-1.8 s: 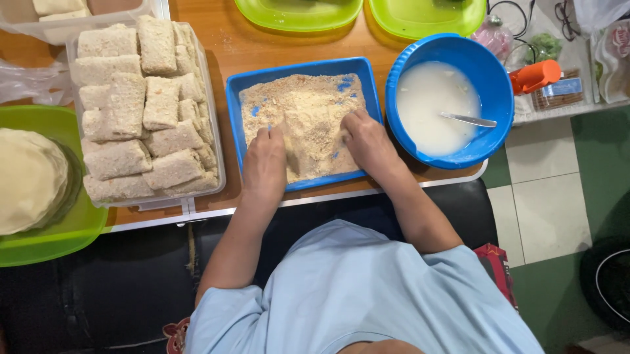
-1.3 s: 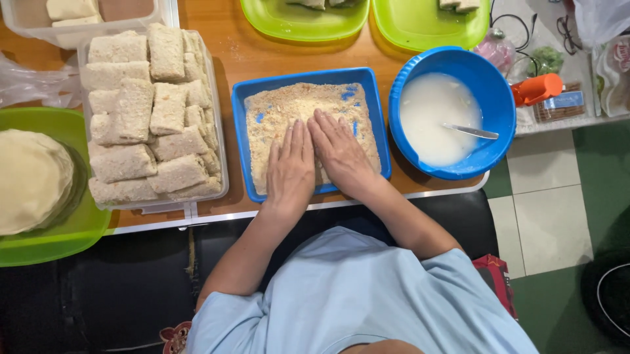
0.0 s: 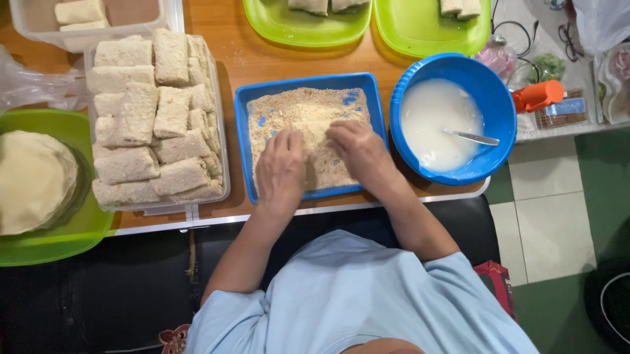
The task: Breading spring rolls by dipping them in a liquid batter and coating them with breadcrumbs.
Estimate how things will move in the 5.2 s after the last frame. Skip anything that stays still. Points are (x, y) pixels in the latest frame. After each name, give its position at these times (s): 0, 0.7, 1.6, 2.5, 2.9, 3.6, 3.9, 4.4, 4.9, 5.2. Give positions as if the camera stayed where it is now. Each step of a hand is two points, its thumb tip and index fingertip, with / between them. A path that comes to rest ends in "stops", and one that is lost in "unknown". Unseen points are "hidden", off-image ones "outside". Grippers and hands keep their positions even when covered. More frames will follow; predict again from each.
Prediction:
left hand: (299, 155)/(298, 138) (314, 171)/(293, 117) (301, 170)/(278, 127) (299, 163)/(287, 120) (299, 167)/(293, 122) (295, 164)/(290, 145) (298, 156)/(299, 144) (305, 154)/(301, 124) (315, 175)/(297, 130) (296, 161)/(296, 139)
right hand: (333, 144)/(331, 134) (320, 164)/(320, 106) (330, 176)/(324, 168) (310, 162)/(307, 119) (318, 156)/(311, 118) (322, 178)/(326, 155) (320, 157)/(315, 145) (324, 153)/(321, 122) (342, 174)/(351, 150) (326, 186)/(322, 159)

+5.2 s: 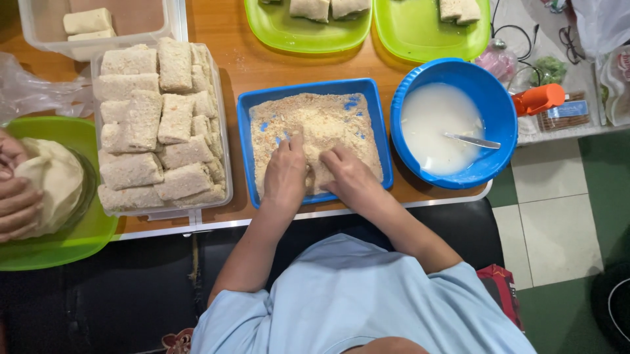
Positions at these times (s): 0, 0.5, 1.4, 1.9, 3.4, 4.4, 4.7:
breadcrumb-coated spring roll: (323, 138) (316, 138) (315, 147) (314, 153) (308, 154) (318, 154) (315, 153)
left hand: (296, 162)/(296, 140) (301, 151)/(303, 122) (313, 161)/(307, 131) (308, 160)/(308, 144) (312, 164)/(301, 138) (286, 149)/(292, 134) (311, 166)/(306, 140)
right hand: (325, 187)/(321, 160) (325, 147)/(320, 118) (321, 159)/(315, 132) (318, 165)/(314, 144) (318, 168)/(311, 146) (336, 156)/(333, 147) (325, 176)/(320, 143)

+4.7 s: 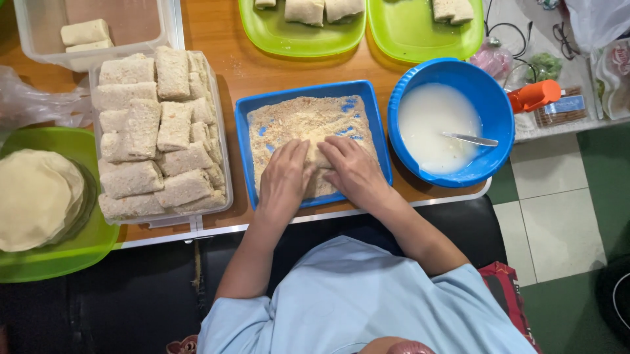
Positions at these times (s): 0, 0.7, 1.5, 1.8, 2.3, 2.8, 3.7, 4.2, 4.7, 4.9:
breadcrumb-coated spring roll: (315, 154) (321, 135) (321, 135) (321, 135) (321, 135) (321, 135) (318, 137) stops
left hand: (312, 167)/(306, 141) (308, 151)/(299, 144) (304, 175)/(289, 144) (301, 180)/(294, 148) (285, 161)/(288, 147) (304, 180)/(288, 145) (308, 158)/(292, 121) (304, 178)/(287, 140) (296, 157)/(291, 128) (303, 159)/(296, 127)
right hand: (326, 177)/(320, 145) (330, 190)/(330, 163) (316, 161)/(305, 140) (324, 185)/(309, 164) (331, 161)/(330, 156) (335, 179)/(333, 159) (333, 154)/(333, 121) (347, 175)/(346, 161) (329, 150)/(323, 139) (330, 151)/(325, 122)

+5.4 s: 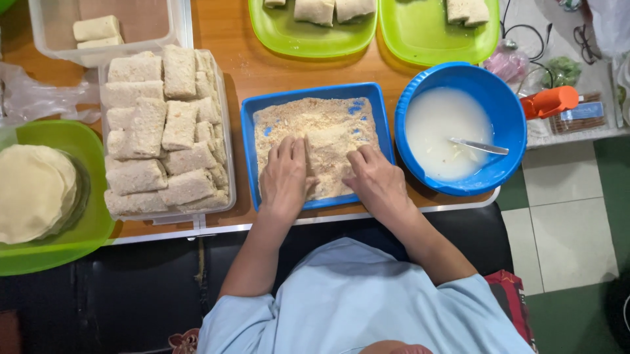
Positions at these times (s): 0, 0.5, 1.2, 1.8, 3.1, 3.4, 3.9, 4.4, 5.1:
left hand: (314, 181)/(299, 138) (305, 170)/(301, 154) (317, 158)/(310, 128) (314, 171)/(302, 150) (317, 173)/(306, 148) (313, 165)/(307, 144) (316, 162)/(308, 127) (320, 165)/(307, 127) (310, 174)/(301, 141)
right hand: (346, 181)/(350, 157) (327, 175)/(322, 165) (335, 155)/(328, 131) (326, 185)/(324, 159) (324, 190)/(325, 160) (327, 166)/(323, 158) (330, 152)/(322, 125) (330, 160)/(329, 123) (331, 183)/(324, 160)

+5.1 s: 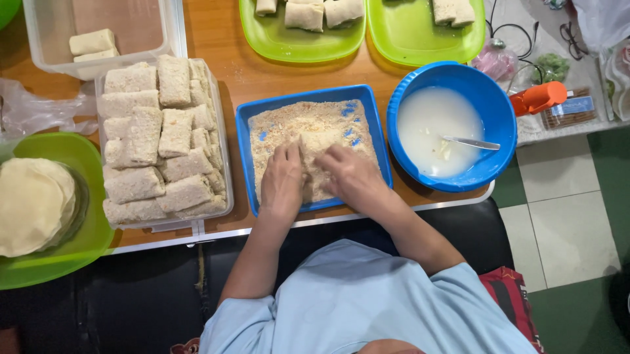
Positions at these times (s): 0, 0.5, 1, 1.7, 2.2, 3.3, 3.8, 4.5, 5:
breadcrumb-coated spring roll: (320, 142) (320, 142) (319, 149) (329, 163) (327, 163) (326, 167) (321, 149) (297, 150) (296, 147)
left hand: (305, 177)/(295, 145) (302, 168)/(296, 150) (311, 173)/(297, 131) (322, 174)/(316, 151) (321, 177)/(318, 156) (318, 178)/(321, 152) (315, 162)/(300, 129) (294, 156)/(278, 128) (294, 153)/(278, 123)
right hand: (325, 185)/(317, 163) (321, 164)/(317, 156) (320, 167)/(317, 134) (345, 184)/(343, 147) (343, 173)/(331, 146) (327, 182)/(328, 164) (325, 161)/(326, 149) (311, 166)/(310, 137) (329, 162)/(323, 157)

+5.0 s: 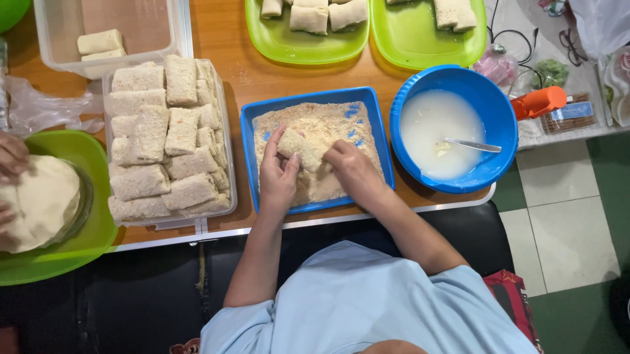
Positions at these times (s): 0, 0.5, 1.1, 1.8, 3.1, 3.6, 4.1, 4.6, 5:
breadcrumb-coated spring roll: (301, 148) (308, 149) (305, 153) (298, 146) (310, 162) (319, 153) (326, 156) (318, 145) (313, 163)
left hand: (299, 155)/(283, 125) (308, 159)/(299, 130) (307, 156)/(308, 128) (292, 153)/(279, 124) (296, 153)/(308, 135) (314, 158)/(308, 130) (325, 162)/(317, 130) (312, 157)/(315, 137) (296, 149)/(316, 140)
right hand: (334, 164)/(328, 159) (317, 163)/(309, 139) (306, 177)/(302, 136) (335, 169)/(328, 167) (306, 188)/(301, 146) (322, 169)/(323, 130) (334, 161)/(326, 145) (327, 158)/(325, 136) (301, 187)/(306, 141)

